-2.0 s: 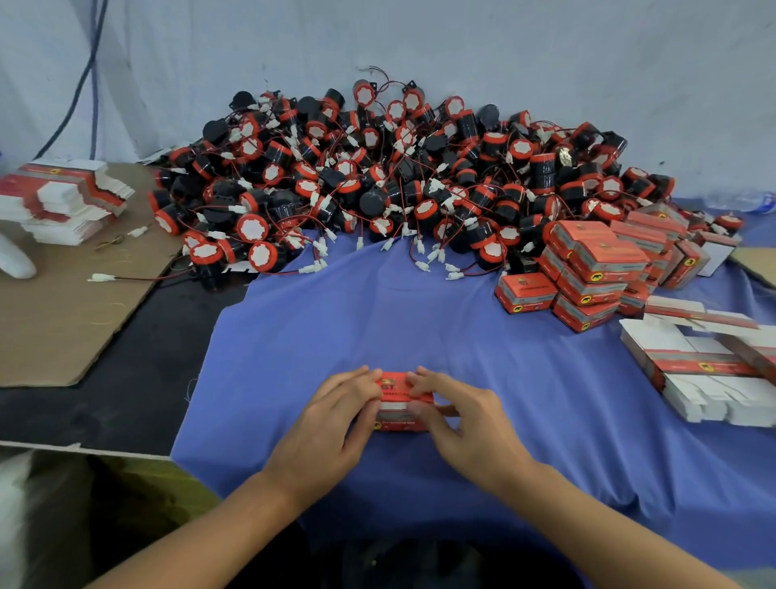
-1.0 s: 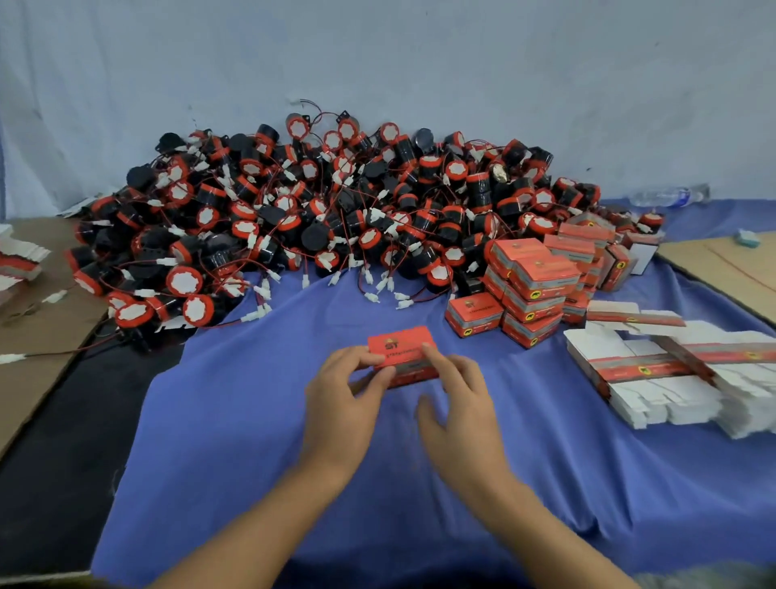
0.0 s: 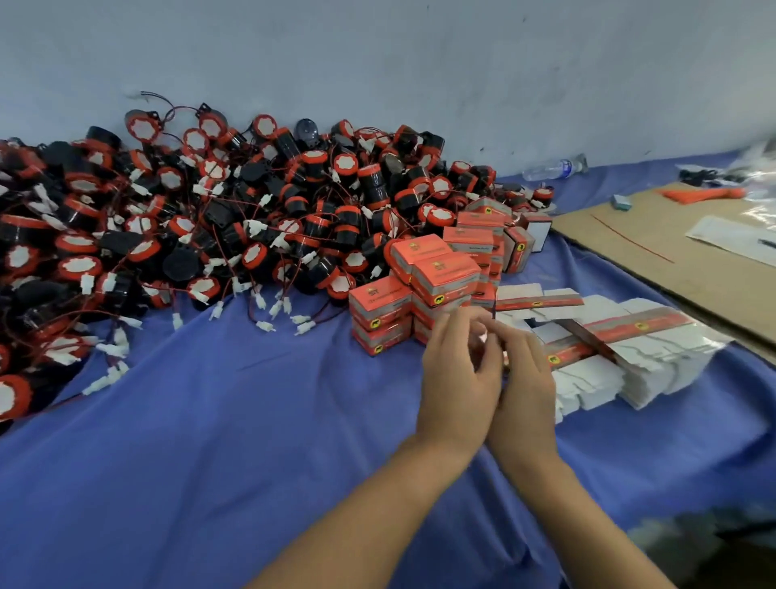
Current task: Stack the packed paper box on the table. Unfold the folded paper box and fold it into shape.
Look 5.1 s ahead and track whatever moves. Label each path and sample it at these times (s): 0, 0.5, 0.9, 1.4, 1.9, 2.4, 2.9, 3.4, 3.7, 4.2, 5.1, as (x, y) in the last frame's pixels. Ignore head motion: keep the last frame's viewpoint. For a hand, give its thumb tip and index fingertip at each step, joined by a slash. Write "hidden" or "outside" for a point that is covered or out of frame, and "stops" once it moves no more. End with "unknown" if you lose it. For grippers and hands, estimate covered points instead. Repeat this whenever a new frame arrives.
red paper box: (570, 352) (531, 356) (517, 358) (302, 457) outside outside outside outside outside outside outside
left hand: (486, 335)/(497, 320) (529, 372)/(510, 375) (489, 371)/(488, 375) outside/(215, 454) outside outside outside outside outside outside outside
right hand: (480, 356)/(480, 326) (545, 370)/(544, 344) (503, 350)/(515, 345) (334, 420)/(299, 446) (146, 557)/(129, 553) outside outside outside outside outside outside/(212, 561)

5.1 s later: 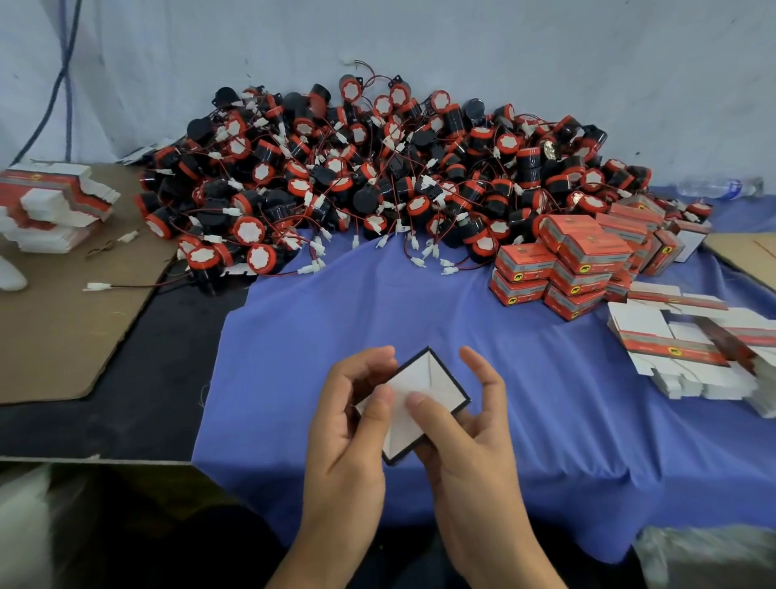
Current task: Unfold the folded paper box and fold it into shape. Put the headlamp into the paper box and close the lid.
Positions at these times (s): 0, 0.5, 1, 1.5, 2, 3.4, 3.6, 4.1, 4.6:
red paper box: (411, 404) (416, 360) (401, 366) (404, 367) (404, 367) (404, 367) (404, 367) (405, 357) (399, 345)
red and black headlamp with wire: (418, 206) (418, 206) (418, 206) (418, 206) (418, 206) (392, 314) (394, 340) (396, 352) hidden
left hand: (390, 380)/(397, 354) (417, 389)/(403, 324) (383, 377)/(375, 346) (359, 353)/(358, 333) (405, 222)/(407, 216) (394, 336)/(405, 296) (390, 364)/(406, 325) (402, 375)/(402, 361) (381, 389)/(397, 368)
right hand: (404, 398)/(455, 346) (381, 406)/(400, 292) (411, 384)/(414, 362) (454, 395)/(441, 351) (412, 233)/(418, 212) (428, 267)/(427, 284) (415, 307)/(422, 324) (434, 325)/(426, 326) (382, 342)/(381, 344)

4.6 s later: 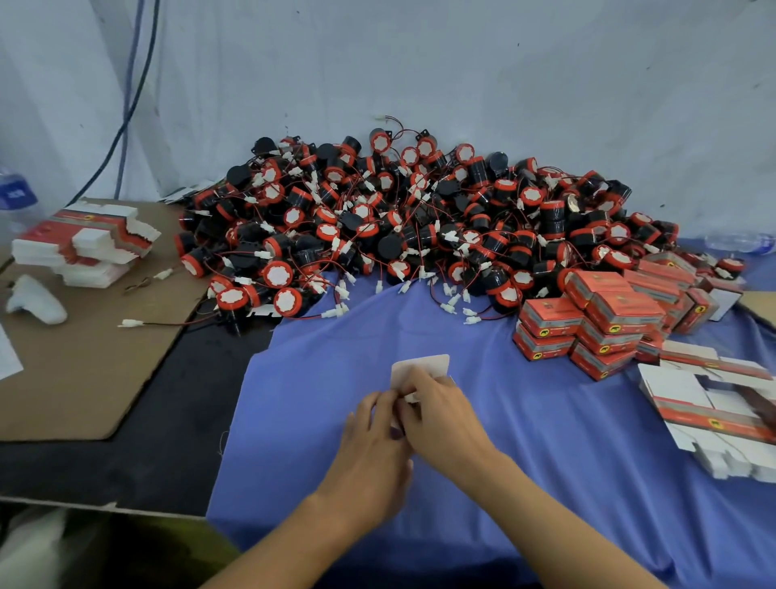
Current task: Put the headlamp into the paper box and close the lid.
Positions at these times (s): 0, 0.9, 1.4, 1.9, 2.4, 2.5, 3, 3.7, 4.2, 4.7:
red paper box: (418, 395) (424, 395) (428, 410) (426, 417) (420, 432) stops
left hand: (402, 448)/(418, 425) (404, 455)/(433, 430) (407, 452)/(422, 411) (402, 446)/(401, 392) (399, 432)/(391, 406) (397, 434)/(397, 405) (405, 446)/(407, 406) (398, 441)/(406, 412) (397, 443)/(402, 416) (406, 447)/(402, 441)
right hand: (405, 398)/(404, 400) (405, 406)/(406, 420) (455, 388)/(437, 375) (443, 414)/(456, 369) (442, 428)/(434, 404) (445, 431)/(433, 409) (429, 448)/(426, 407) (436, 437)/(426, 409) (435, 440)/(420, 415) (439, 450)/(436, 444)

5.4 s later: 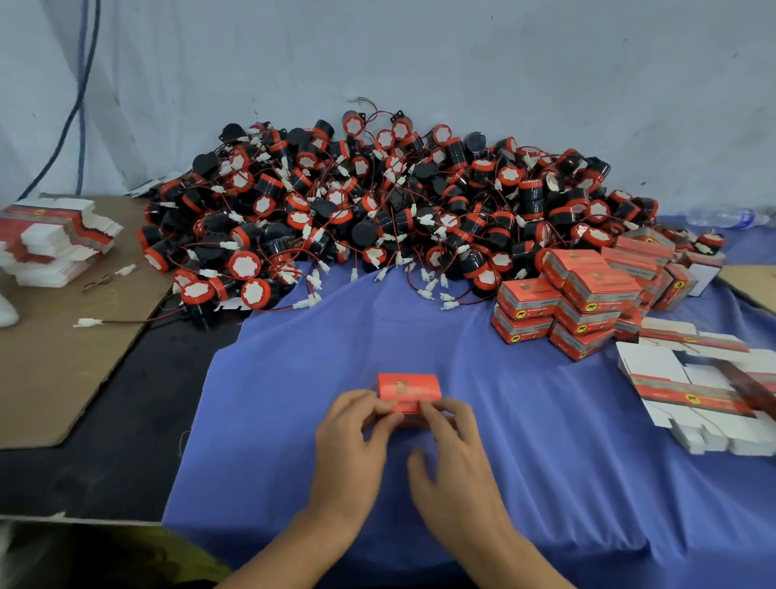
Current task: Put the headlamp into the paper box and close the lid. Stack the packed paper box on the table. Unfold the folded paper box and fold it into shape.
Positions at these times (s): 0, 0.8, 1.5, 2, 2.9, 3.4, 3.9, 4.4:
red paper box: (409, 397) (533, 272) (526, 271) stops
red paper box: (685, 393) (685, 393) (665, 384) (657, 371) (358, 401) (365, 420) (351, 420) (361, 414)
left hand: (391, 417)/(394, 410) (522, 274)/(529, 266) (657, 393)/(634, 380) (625, 357)/(627, 351) (360, 469)/(351, 345) (339, 448)/(364, 339) (338, 405)/(340, 356) (355, 405)/(353, 362)
right hand: (418, 449)/(416, 398) (516, 300)/(538, 261) (677, 393)/(673, 382) (636, 340)/(655, 367) (398, 365)/(376, 358) (397, 411)/(397, 391) (404, 427)/(393, 369) (388, 437)/(398, 422)

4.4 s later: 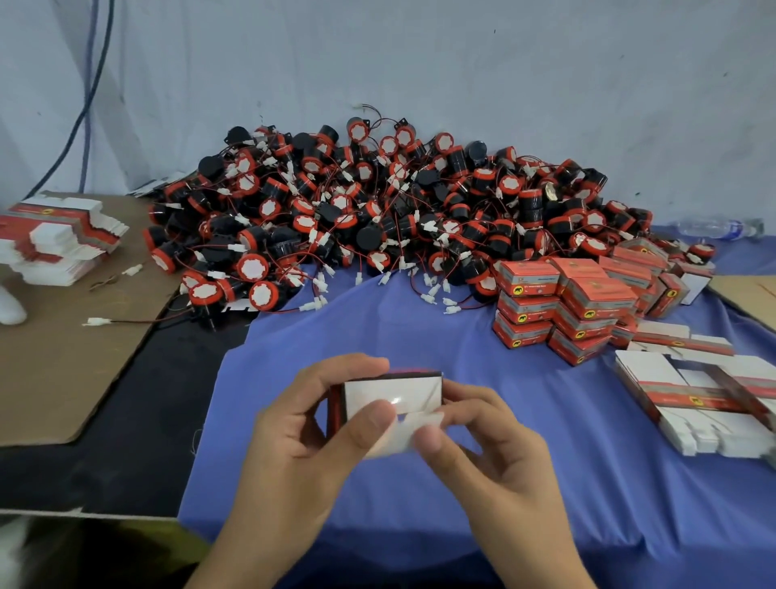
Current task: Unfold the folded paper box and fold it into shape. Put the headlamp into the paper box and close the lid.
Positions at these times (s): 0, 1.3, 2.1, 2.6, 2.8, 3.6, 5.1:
red paper box: (388, 413) (440, 416) (407, 385) (413, 412) stops
red and black headlamp with wire: (378, 261) (378, 261) (378, 261) (378, 261) (378, 261) (371, 259) (404, 406)
left hand: (385, 404)/(378, 364) (441, 454)/(421, 381) (411, 429)/(393, 378) (374, 372)/(371, 343) (376, 313)/(373, 295) (395, 263)/(379, 255) (401, 432)/(407, 393)
right hand: (414, 435)/(419, 421) (382, 463)/(462, 348) (427, 427)/(435, 393) (479, 406)/(457, 372) (440, 333)/(430, 305) (396, 277)/(391, 253) (433, 383)/(434, 386)

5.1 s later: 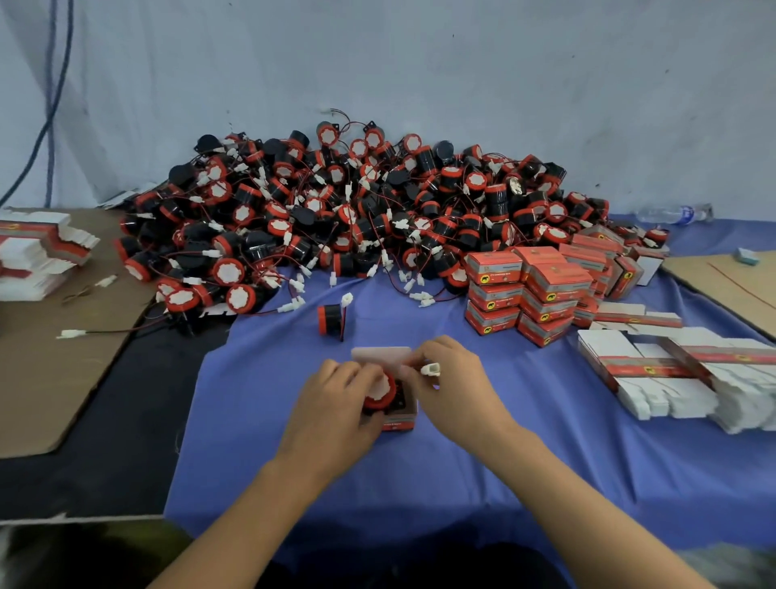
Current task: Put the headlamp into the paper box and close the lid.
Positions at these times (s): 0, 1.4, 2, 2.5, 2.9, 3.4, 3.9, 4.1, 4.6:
red paper box: (393, 398) (380, 383) (376, 388) (383, 400) (382, 416) (367, 414) (375, 414) (374, 417) (375, 422)
left hand: (378, 416)/(382, 379) (372, 414)/(361, 376) (384, 428)/(391, 390) (362, 411)/(378, 398) (357, 417)/(349, 382) (356, 428)/(357, 393) (363, 422)/(368, 391) (361, 416)/(362, 388) (362, 423)/(369, 394)
right hand: (405, 368)/(406, 370) (366, 393)/(358, 399) (397, 373)/(381, 368) (411, 387)/(408, 364) (402, 401)/(391, 393) (388, 424)/(384, 387) (382, 425)/(378, 389) (386, 417)/(388, 385) (390, 420)/(381, 392)

